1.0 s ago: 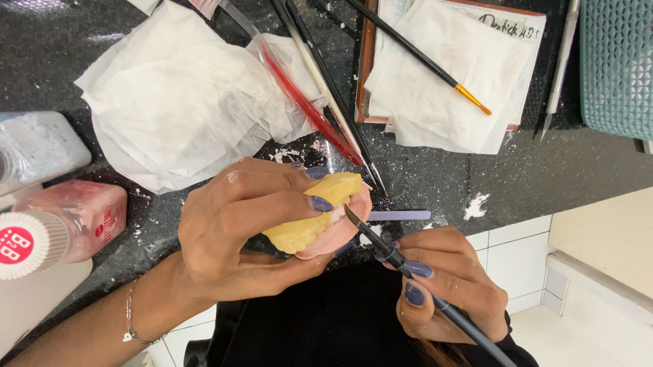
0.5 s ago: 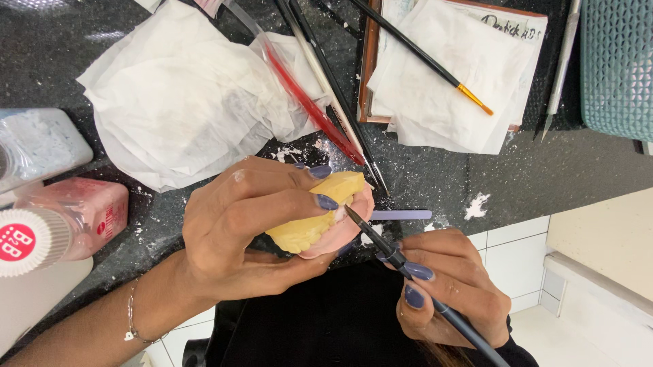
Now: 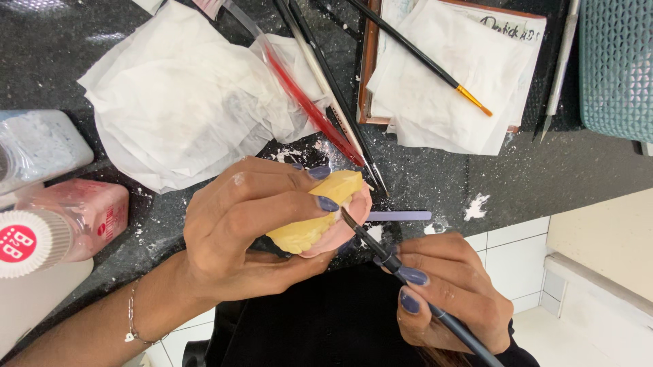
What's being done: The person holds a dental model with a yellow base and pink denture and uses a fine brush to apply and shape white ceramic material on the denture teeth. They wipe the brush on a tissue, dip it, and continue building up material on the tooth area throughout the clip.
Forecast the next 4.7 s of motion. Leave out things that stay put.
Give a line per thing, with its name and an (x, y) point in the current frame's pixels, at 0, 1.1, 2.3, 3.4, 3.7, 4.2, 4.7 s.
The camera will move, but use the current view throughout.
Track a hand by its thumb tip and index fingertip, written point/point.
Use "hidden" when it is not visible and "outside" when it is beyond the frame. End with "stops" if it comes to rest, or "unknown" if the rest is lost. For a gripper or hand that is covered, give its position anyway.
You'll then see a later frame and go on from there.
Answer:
yellow and pink dental model: (321, 217) (323, 217) (307, 180) (311, 194) (315, 201) stops
gray-handled fine brush: (424, 296) (443, 301) (450, 258) (479, 245) (465, 246) (473, 252) (453, 263)
left hand: (340, 241)/(314, 206) (339, 239)/(310, 202) (314, 202)/(292, 145) (318, 212)/(302, 162) (326, 221)/(310, 175) (325, 225)/(312, 176) (329, 227)/(315, 178)
right hand: (407, 287)/(416, 273) (443, 304)/(459, 288) (402, 252)/(396, 236) (480, 249)/(461, 229) (461, 248)/(451, 226) (462, 248)/(462, 230) (435, 252)/(444, 242)

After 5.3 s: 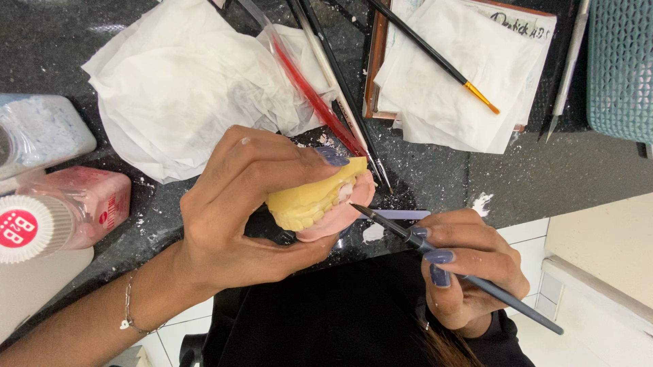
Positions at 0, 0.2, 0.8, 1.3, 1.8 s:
yellow and pink dental model: (321, 199) (322, 200) (318, 194) (297, 167) (304, 171)
gray-handled fine brush: (456, 268) (450, 263) (523, 251) (445, 245) (435, 235)
left hand: (330, 224)/(320, 171) (331, 222)/(319, 171) (329, 214)/(311, 169) (310, 201)/(281, 108) (314, 204)/(280, 124)
right hand: (434, 255)/(444, 248) (431, 252)/(440, 245) (536, 261)/(528, 244) (403, 240)/(407, 232) (443, 238)/(426, 234)

